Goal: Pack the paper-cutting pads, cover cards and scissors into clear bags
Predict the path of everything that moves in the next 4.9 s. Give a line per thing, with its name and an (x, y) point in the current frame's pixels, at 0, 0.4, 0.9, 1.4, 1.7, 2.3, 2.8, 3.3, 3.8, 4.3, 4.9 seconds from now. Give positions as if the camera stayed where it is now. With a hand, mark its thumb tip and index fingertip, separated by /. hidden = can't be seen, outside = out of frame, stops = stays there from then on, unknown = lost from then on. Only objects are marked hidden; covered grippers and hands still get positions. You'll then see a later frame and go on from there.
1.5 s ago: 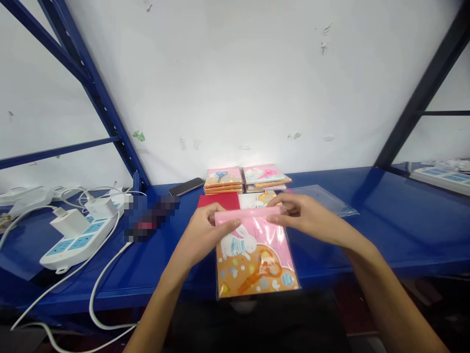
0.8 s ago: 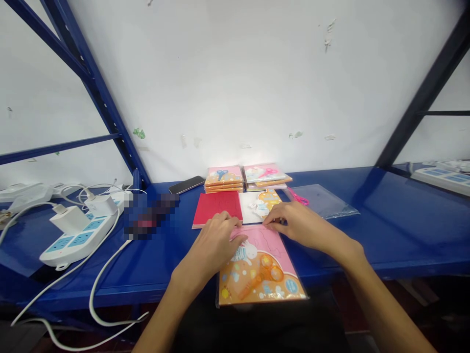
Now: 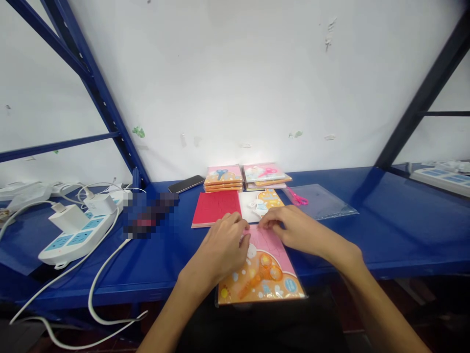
bagged pink paper-cutting kit: (258, 264) (258, 262) (258, 263) (266, 274) (292, 198) (263, 168) stops
left hand: (246, 232)/(249, 233) (242, 233)/(246, 238) (237, 233)/(240, 238) (253, 249)/(261, 244) (222, 214)/(230, 212) (222, 219)/(226, 212) (211, 208)/(201, 194) (193, 198)/(193, 190) (185, 195)/(187, 190) (189, 197)/(197, 195) (205, 201)/(203, 193)
right hand: (278, 225)/(260, 230) (285, 223)/(269, 231) (302, 244)/(291, 243) (297, 286)/(283, 304) (323, 204)/(316, 224) (279, 192)/(287, 202) (267, 220)/(262, 199) (269, 220)/(264, 205) stops

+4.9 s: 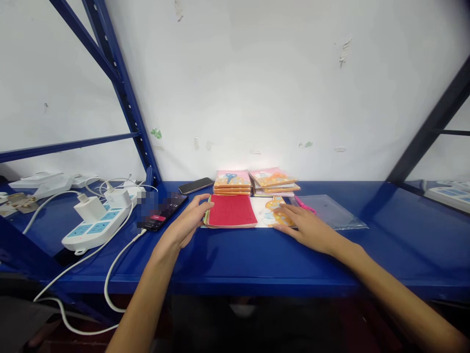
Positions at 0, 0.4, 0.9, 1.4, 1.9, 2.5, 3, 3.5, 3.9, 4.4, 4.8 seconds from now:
red paper-cutting pad: (231, 211) (232, 210) (232, 210) (234, 209) (240, 197) (259, 209) (267, 205) (262, 219) (265, 220) (264, 215) (230, 193)
orange rabbit cover card: (272, 211) (272, 211) (272, 211) (272, 211) (273, 216) (275, 198) (278, 212) (275, 226) (276, 226) (276, 220) (247, 196)
left hand: (217, 203)/(214, 195) (213, 202)/(211, 194) (201, 200)/(200, 196) (224, 220)/(220, 206) (222, 209)/(223, 200) (245, 217)/(242, 209) (254, 217)/(248, 199) (246, 212)/(236, 195) (256, 213)/(252, 201) (265, 219)/(252, 205) (240, 197)/(225, 183)
right hand: (276, 226)/(272, 211) (276, 226)/(272, 211) (276, 226)/(273, 212) (280, 223)/(276, 208) (291, 207)/(285, 198) (311, 203)/(290, 192) (283, 200)/(276, 198) (273, 220)/(264, 212) (270, 221)/(264, 210) (311, 189)/(284, 193) (344, 210)/(352, 207)

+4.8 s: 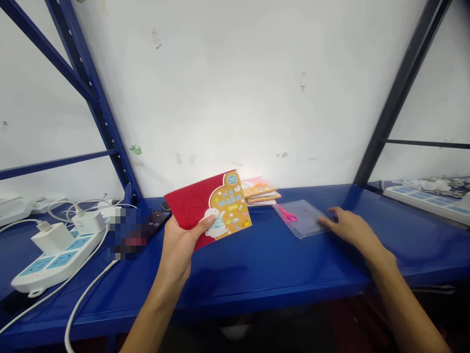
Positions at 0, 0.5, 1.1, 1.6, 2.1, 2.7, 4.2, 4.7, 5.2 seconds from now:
red paper-cutting pad: (209, 209) (213, 210) (219, 211) (236, 218) (220, 213) (225, 217) (226, 218) (225, 219) (223, 216)
orange rabbit cover card: (227, 210) (230, 211) (236, 212) (253, 218) (236, 210) (239, 212) (241, 213) (240, 213) (237, 210)
clear plastic bag: (304, 218) (309, 211) (312, 190) (307, 190) (301, 191) (301, 191) (301, 192) (289, 196) (286, 199)
left hand: (218, 213)/(205, 199) (221, 215)/(208, 201) (225, 216)/(212, 201) (239, 222)/(227, 208) (222, 215)/(212, 203) (226, 217)/(218, 208) (224, 219)/(218, 209) (224, 218)/(217, 209) (222, 216)/(215, 206)
right hand: (320, 214)/(326, 210) (327, 195)/(329, 189) (346, 185)/(348, 186) unknown

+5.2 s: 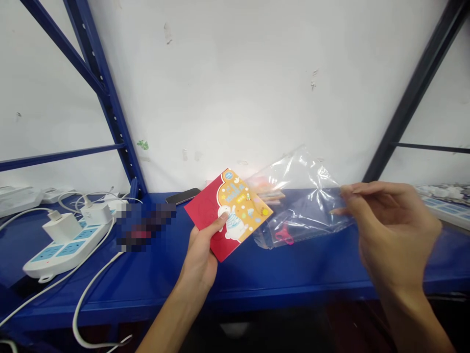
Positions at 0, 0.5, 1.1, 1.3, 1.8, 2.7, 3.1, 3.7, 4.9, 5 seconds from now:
red paper-cutting pad: (228, 214) (234, 216) (238, 220) (238, 220) (237, 219) (232, 217) (230, 215) (228, 213) stops
orange rabbit cover card: (243, 208) (250, 213) (253, 221) (253, 221) (251, 221) (247, 217) (246, 215) (244, 213) stops
clear plastic bag: (295, 199) (304, 196) (309, 193) (309, 192) (306, 194) (298, 196) (297, 195) (296, 194) (291, 197) (291, 197)
left hand: (228, 213)/(221, 203) (232, 215)/(226, 204) (236, 222)/(228, 207) (235, 222)/(228, 210) (233, 221)/(226, 211) (232, 217)/(222, 206) (231, 215)/(221, 204) (231, 215)/(220, 202) (229, 213)/(216, 198) (229, 214)/(217, 199)
right hand: (345, 192)/(359, 193) (354, 188)/(372, 189) (354, 187)/(372, 187) (355, 187)/(375, 188) (350, 188)/(370, 188) (338, 191)/(348, 188) (340, 189)/(347, 186) (342, 187)/(326, 180) (332, 189)/(316, 183) (332, 189)/(315, 183)

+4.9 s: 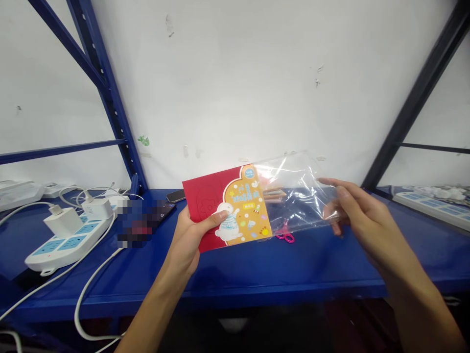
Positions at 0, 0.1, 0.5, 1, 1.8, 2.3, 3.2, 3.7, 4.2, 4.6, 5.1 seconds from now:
red paper-cutting pad: (227, 208) (227, 208) (227, 208) (227, 207) (251, 203) (251, 185) (235, 227) (235, 227) (252, 233) (259, 235) (257, 235)
orange rabbit cover card: (245, 208) (245, 208) (244, 208) (245, 208) (256, 218) (248, 203) (234, 239) (234, 239) (253, 246) (261, 246) (260, 246)
clear plastic bag: (293, 194) (293, 194) (292, 194) (278, 198) (256, 219) (250, 207) (235, 231) (235, 231) (252, 238) (259, 239) (257, 239)
pink scissors: (284, 232) (284, 232) (284, 232) (284, 232) (284, 232) (284, 232) (281, 227) (285, 211) (310, 218) (280, 222) (267, 225)
left hand: (230, 210)/(217, 194) (231, 210)/(218, 195) (232, 210)/(219, 196) (233, 211)/(221, 196) (228, 216)/(214, 190) (241, 209)/(234, 191) (220, 202)/(220, 203) (224, 204)/(222, 197) (240, 219)/(236, 209) (250, 223)/(245, 211) (251, 222)/(245, 212)
right hand: (335, 186)/(318, 181) (335, 187)/(318, 181) (332, 187)/(316, 181) (314, 201)/(305, 192) (285, 221)/(280, 221) (278, 208)/(268, 199) (275, 231)/(273, 231) (292, 201)/(285, 198) (324, 214)/(319, 198) (293, 216)/(281, 207) (285, 220)/(268, 209)

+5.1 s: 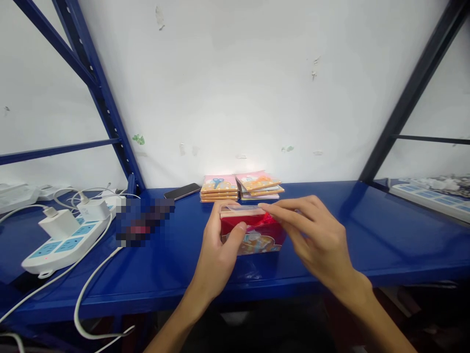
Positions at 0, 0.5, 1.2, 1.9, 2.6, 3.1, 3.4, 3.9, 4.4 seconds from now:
red paper-cutting pad: (253, 231) (251, 232) (254, 230) (251, 258) stops
orange rabbit cover card: (257, 242) (256, 243) (252, 240) (250, 268) stops
clear plastic bag: (253, 235) (251, 235) (254, 234) (251, 258) stops
pink scissors: (263, 222) (256, 226) (257, 246) (255, 270) stops
left hand: (247, 219)/(242, 209) (244, 220)/(241, 209) (243, 219)/(239, 205) (231, 228)/(230, 211) (242, 234)/(239, 229) (241, 231)/(244, 235) (249, 236)/(255, 232) (248, 236)/(250, 234) (247, 239)/(248, 235)
right hand: (282, 216)/(264, 206) (283, 222)/(258, 214) (275, 216)/(271, 195) (260, 224)/(257, 227) (265, 225)/(260, 227) (275, 230)/(262, 231) (273, 233)/(253, 230) (276, 230)/(259, 233) (269, 234)/(248, 232)

